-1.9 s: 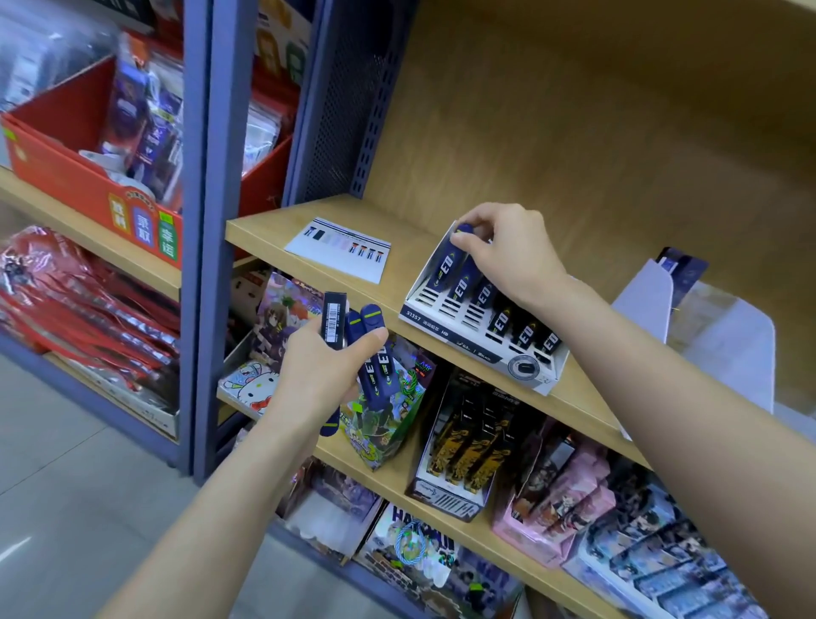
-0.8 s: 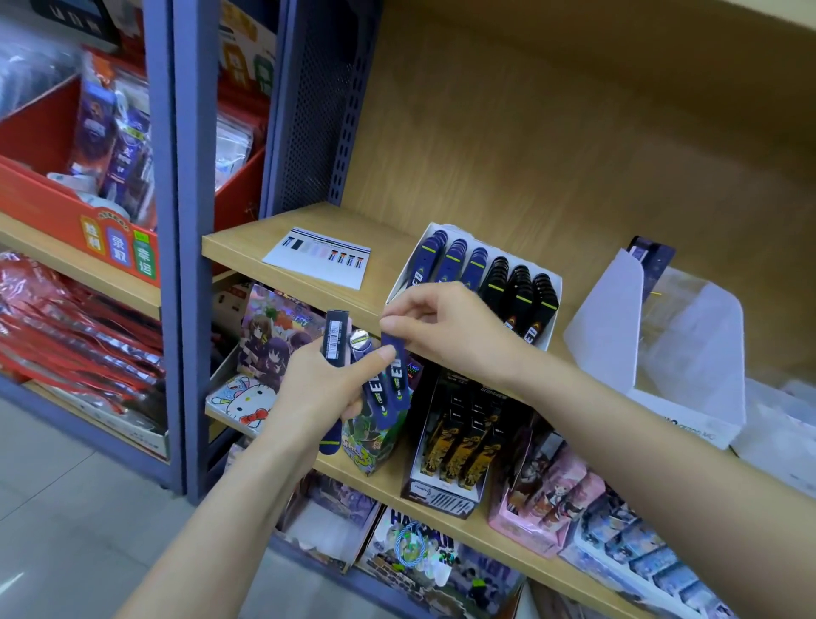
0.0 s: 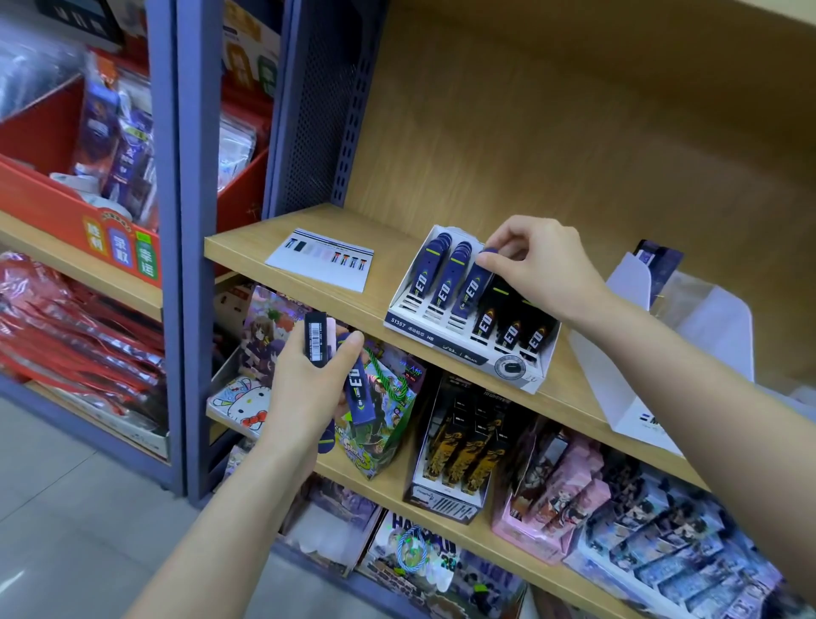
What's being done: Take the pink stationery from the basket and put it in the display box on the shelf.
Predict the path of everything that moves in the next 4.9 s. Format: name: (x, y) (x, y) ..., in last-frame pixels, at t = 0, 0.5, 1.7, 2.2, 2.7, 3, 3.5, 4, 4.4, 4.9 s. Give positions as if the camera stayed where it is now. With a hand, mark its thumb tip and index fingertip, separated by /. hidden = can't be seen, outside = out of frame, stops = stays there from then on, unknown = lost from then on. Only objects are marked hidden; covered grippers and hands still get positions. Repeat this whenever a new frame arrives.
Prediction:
navy blue lead refill case: (357, 384) (364, 382) (425, 358) (434, 263) (426, 271) stops
pink lead refill case: (331, 340) (324, 337) hidden (339, 354) (336, 351) (337, 352) (373, 366) (487, 370) (749, 303) (691, 283)
black lead refill case: (316, 342) (308, 343) (328, 341) (309, 336) (306, 335) (304, 337) (340, 346) (421, 372) (532, 384) (575, 385)
navy blue lead refill case: (326, 434) (329, 432) (335, 435) (334, 420) (334, 419) (332, 420) (342, 433) (396, 468) (469, 436) (552, 400)
left hand: (356, 330)/(348, 338) (353, 332)/(349, 349) (361, 320)/(372, 340) (335, 340)/(343, 346) (331, 338)/(337, 343) (332, 339)/(340, 343) (369, 338)/(386, 346) (450, 360)/(444, 383) (536, 385)/(532, 401) (579, 383)/(582, 396)
right hand: (475, 252)/(487, 254) (467, 264)/(470, 259) (399, 372)/(411, 347) (443, 239)/(436, 244) (430, 252)/(433, 243) (428, 250)/(426, 247) (385, 332)/(382, 343) (522, 333)/(508, 339) outside/(813, 288) (729, 263)/(714, 264)

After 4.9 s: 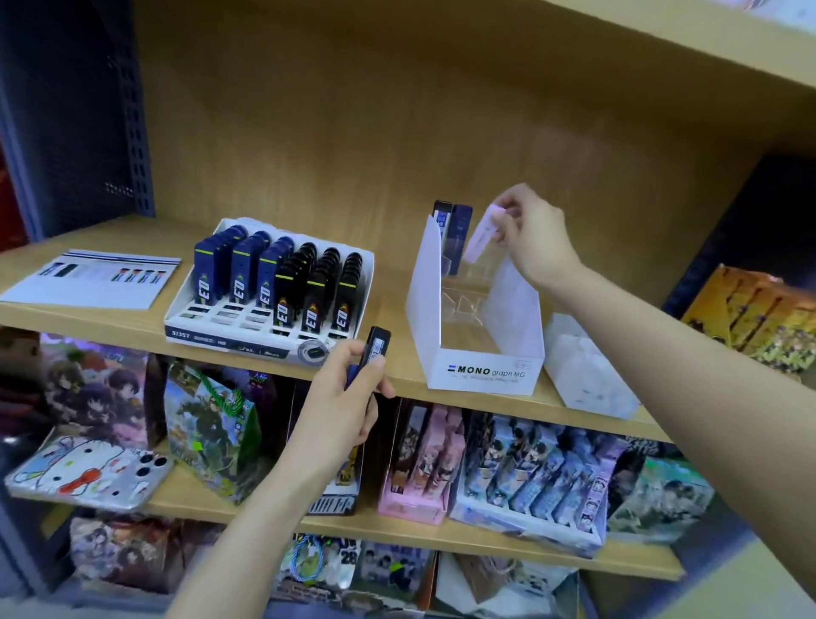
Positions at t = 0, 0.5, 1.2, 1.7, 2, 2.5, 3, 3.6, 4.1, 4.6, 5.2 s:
black lead refill case: (374, 356) (397, 351) (383, 387) (326, 429) (275, 392) (291, 391) (359, 302) (343, 309) stops
navy blue lead refill case: (353, 376) (368, 373) (344, 399) (259, 400) (221, 433) (213, 440) (220, 398) (234, 393) (236, 392) (254, 390) (246, 421)
left hand: (377, 353)/(381, 365) (395, 350)/(407, 346) (391, 391)/(388, 383) (302, 379)/(298, 379) (266, 379)/(248, 391) (244, 403)/(212, 392) (228, 384)/(229, 388) (242, 384)/(249, 383) (228, 381)/(230, 391) (242, 383)/(256, 395) (230, 397)/(245, 366)
right hand: (504, 209)/(493, 212) (488, 220)/(482, 207) (392, 356)/(387, 373) (334, 433)/(334, 449) (280, 423)/(307, 417) (267, 414)/(269, 402) (361, 276)/(357, 276) (332, 281)/(328, 275) (338, 284)/(348, 281) (273, 360)/(265, 361) (218, 434)/(226, 428)

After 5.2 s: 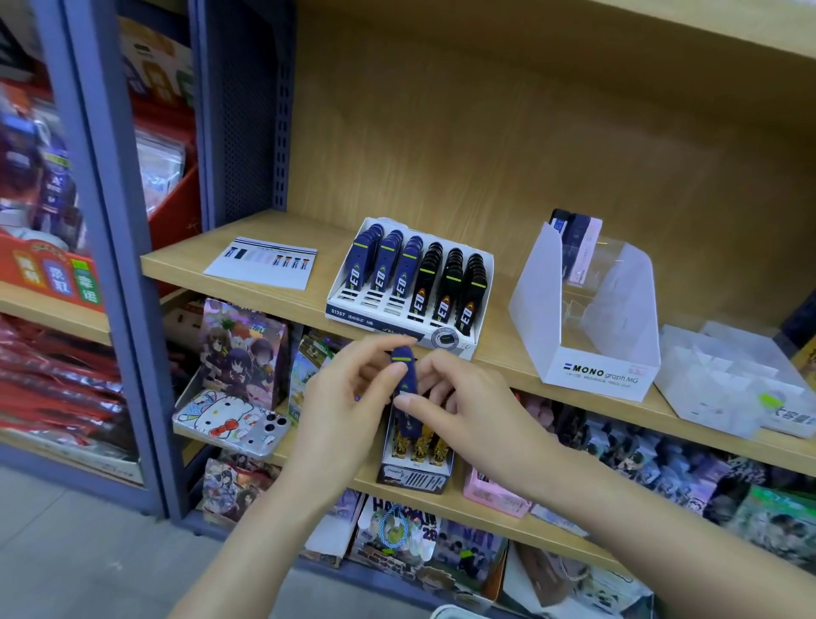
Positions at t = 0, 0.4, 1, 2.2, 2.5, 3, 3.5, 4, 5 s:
navy blue lead refill case: (405, 387) (418, 272) (383, 267) (383, 270) (383, 273) (383, 273) hidden hidden hidden
left hand: (399, 365)/(419, 340) (341, 323)/(342, 308) (340, 331)/(349, 314) (325, 355)/(340, 323) (333, 350)/(337, 340) (421, 599)/(419, 593) outside outside outside
right hand: (392, 393)/(402, 389) (424, 248)/(416, 251) (384, 237)/(381, 244) (383, 247)/(385, 247) (389, 257)/(390, 245) (514, 593)/(511, 596) outside outside outside

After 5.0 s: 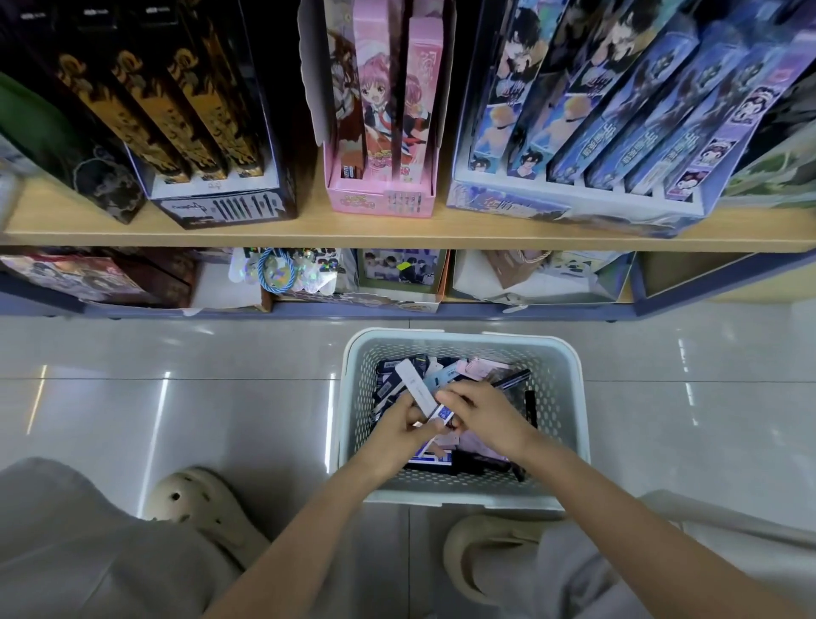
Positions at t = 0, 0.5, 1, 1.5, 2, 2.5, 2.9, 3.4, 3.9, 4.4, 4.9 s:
pale blue-white lead refill case: (416, 385) (285, 363) (301, 378) (326, 393) (329, 393) (298, 388) (290, 388) (290, 391) (293, 379) (125, 394) hidden
black and blue striped MONO lead case: (437, 420) (315, 389) (323, 404) (317, 425) (331, 420) (299, 419) (293, 419) (297, 424) (294, 416) (126, 443) hidden
navy blue lead refill case: hidden hidden hidden hidden hidden hidden hidden hidden (403, 418) (384, 431) hidden
navy blue lead refill case: hidden hidden hidden hidden hidden hidden hidden (392, 410) (369, 399) (302, 421) hidden
navy blue lead refill case: hidden hidden hidden (400, 423) (363, 413) (327, 420) (320, 419) (319, 425) (327, 413) (194, 438) hidden
left hand: (439, 419)/(441, 398) (311, 375)/(324, 388) (320, 392)/(327, 405) (347, 408)/(340, 446) (365, 402)/(380, 418) (329, 405)/(343, 403) (320, 403)/(332, 400) (327, 427)/(330, 436) (352, 395)/(348, 435) (248, 396)/(240, 469) unknown
right hand: (436, 393)/(427, 405) (391, 425)/(387, 381) (393, 444)/(384, 404) (411, 424)/(410, 407) (384, 437)/(374, 381) (411, 411)/(410, 383) (404, 421)/(396, 404) (403, 419)/(399, 405) (369, 419)/(374, 410) (338, 436)/(344, 412) unknown

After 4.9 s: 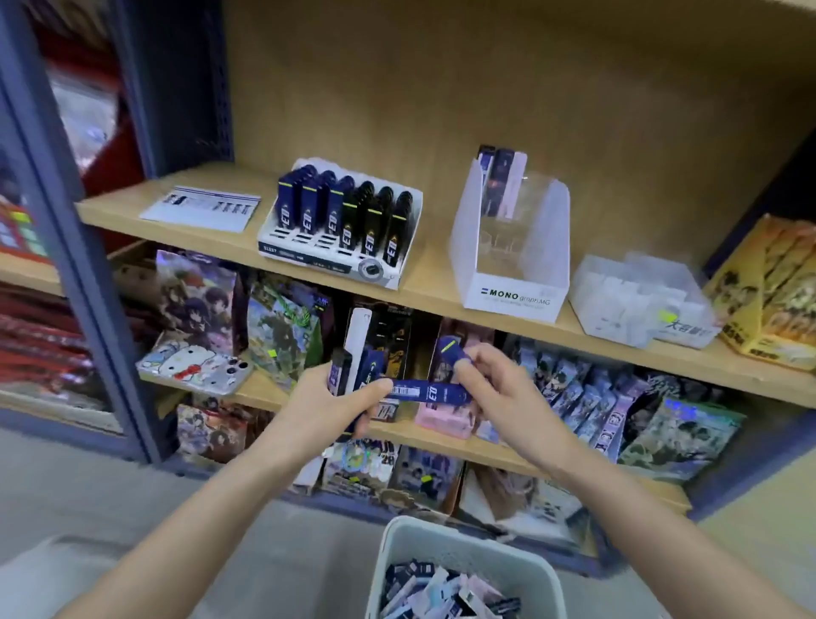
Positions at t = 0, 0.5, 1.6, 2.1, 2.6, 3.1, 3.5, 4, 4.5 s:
pale blue-white lead refill case: (356, 342) (212, 252) (151, 251) (156, 246) (169, 244) (186, 246) (229, 259) (243, 265) (247, 268)
black and blue striped MONO lead case: (338, 373) (218, 289) (164, 282) (170, 280) (179, 282) (195, 281) (228, 291) (238, 296) (241, 299)
navy blue lead refill case: (442, 366) (365, 210) (326, 216) (318, 205) (309, 192) hidden hidden hidden hidden
navy blue lead refill case: (426, 392) (308, 259) (247, 241) (253, 241) (270, 245) (326, 200) (328, 211) stops
navy blue lead refill case: (372, 368) (245, 273) (189, 265) (194, 263) (208, 262) (220, 272) (255, 284) (267, 289) (272, 294)
left hand: (387, 374)/(371, 409) (268, 267)/(270, 288) (210, 253)/(219, 276) (213, 252)/(222, 269) (225, 253)/(236, 258) (237, 257)/(248, 274) (264, 274)/(277, 296) (272, 284)/(286, 297) (276, 287)/(287, 304)
right hand: (451, 363)/(453, 379) (359, 201)/(370, 202) (318, 202)/(326, 193) (271, 190)/(280, 224) (294, 232)/(295, 218) (332, 170)/(324, 169) (335, 180)/(327, 179) (323, 193)/(317, 193) (322, 196)/(329, 193)

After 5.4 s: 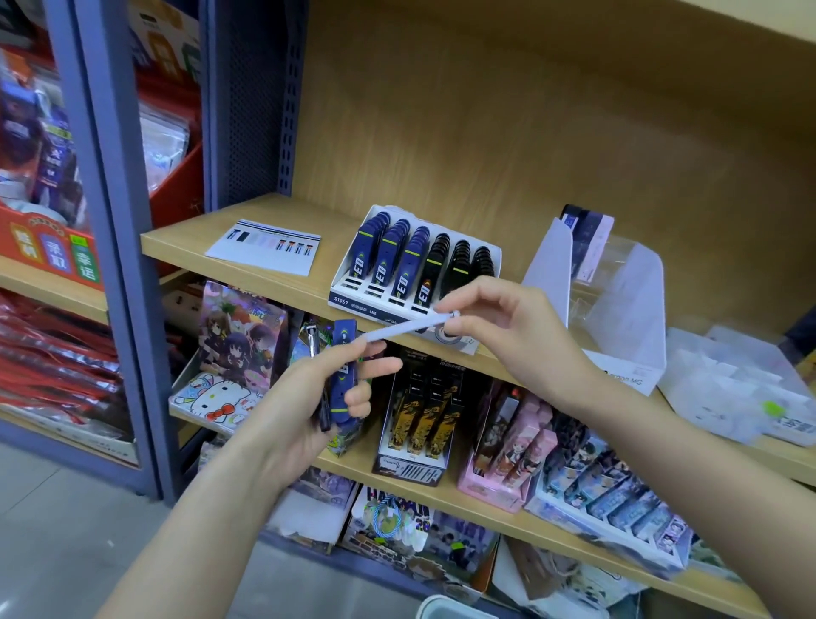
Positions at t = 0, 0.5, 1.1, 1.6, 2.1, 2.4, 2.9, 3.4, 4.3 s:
pale blue-white lead refill case: (408, 327) (488, 349) (685, 250) (635, 246) (615, 253) stops
black and blue striped MONO lead case: (356, 354) (385, 353) (494, 355) (490, 350) (490, 349) (485, 351) (481, 370) (410, 353) (264, 344)
navy blue lead refill case: (343, 368) (406, 350) (508, 347) (507, 360) (514, 357) (511, 359) (507, 373) (480, 383) (365, 242)
navy blue lead refill case: hidden hidden hidden hidden hidden hidden hidden (436, 346) (297, 350)
left hand: (365, 339)/(388, 347) (434, 340)/(436, 347) (528, 342)/(517, 365) (522, 339)/(522, 352) (529, 340)/(530, 342) (526, 340)/(525, 342) (525, 369)/(524, 366) (459, 346)/(445, 361) (298, 334)/(300, 329)
right hand: (443, 323)/(436, 313) (516, 346)/(511, 329) (708, 244)/(703, 234) (654, 225)/(633, 224) (623, 240)/(621, 221) (645, 226)/(641, 200) (515, 350)/(522, 359) (493, 397)/(495, 408) (367, 216)/(368, 217)

